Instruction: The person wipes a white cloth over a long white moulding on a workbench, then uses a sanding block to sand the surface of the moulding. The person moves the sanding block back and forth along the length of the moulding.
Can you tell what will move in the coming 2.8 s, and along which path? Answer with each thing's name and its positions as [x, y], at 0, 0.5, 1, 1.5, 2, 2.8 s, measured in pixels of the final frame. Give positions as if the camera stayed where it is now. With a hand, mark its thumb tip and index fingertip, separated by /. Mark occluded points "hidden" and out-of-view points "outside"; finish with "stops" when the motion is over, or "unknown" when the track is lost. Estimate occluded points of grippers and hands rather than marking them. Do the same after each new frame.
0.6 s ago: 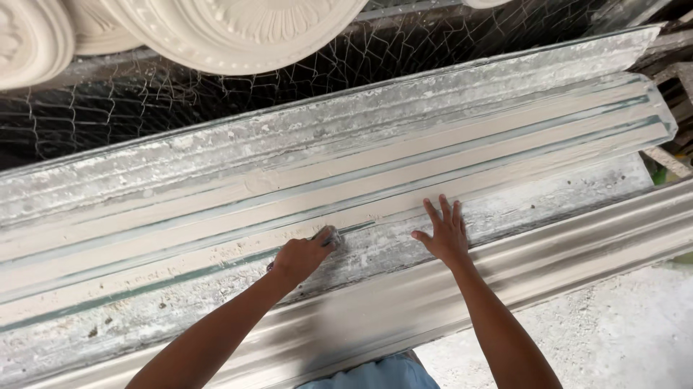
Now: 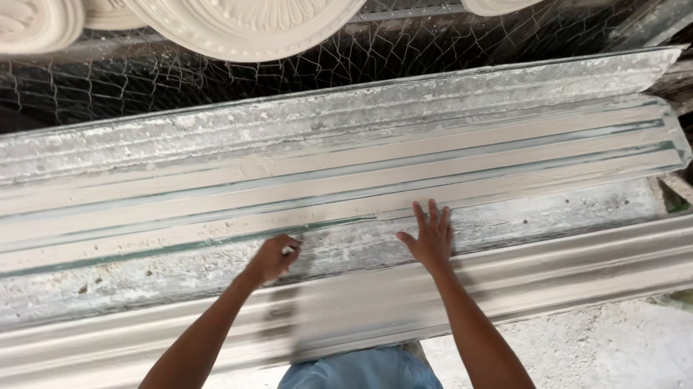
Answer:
small grey sanding block: [290, 250] [307, 235] [342, 231] [351, 224] [378, 220] [388, 218]
left hand: [302, 253]/[303, 248] [316, 236]/[315, 235] [347, 236]/[349, 228] [339, 242]/[354, 228] [357, 239]/[376, 234] [373, 237]/[388, 233]
right hand: [396, 234]/[416, 202] [416, 232]/[429, 197] [432, 230]/[449, 194] [435, 233]/[452, 198] [434, 236]/[450, 202] [430, 235]/[448, 202]

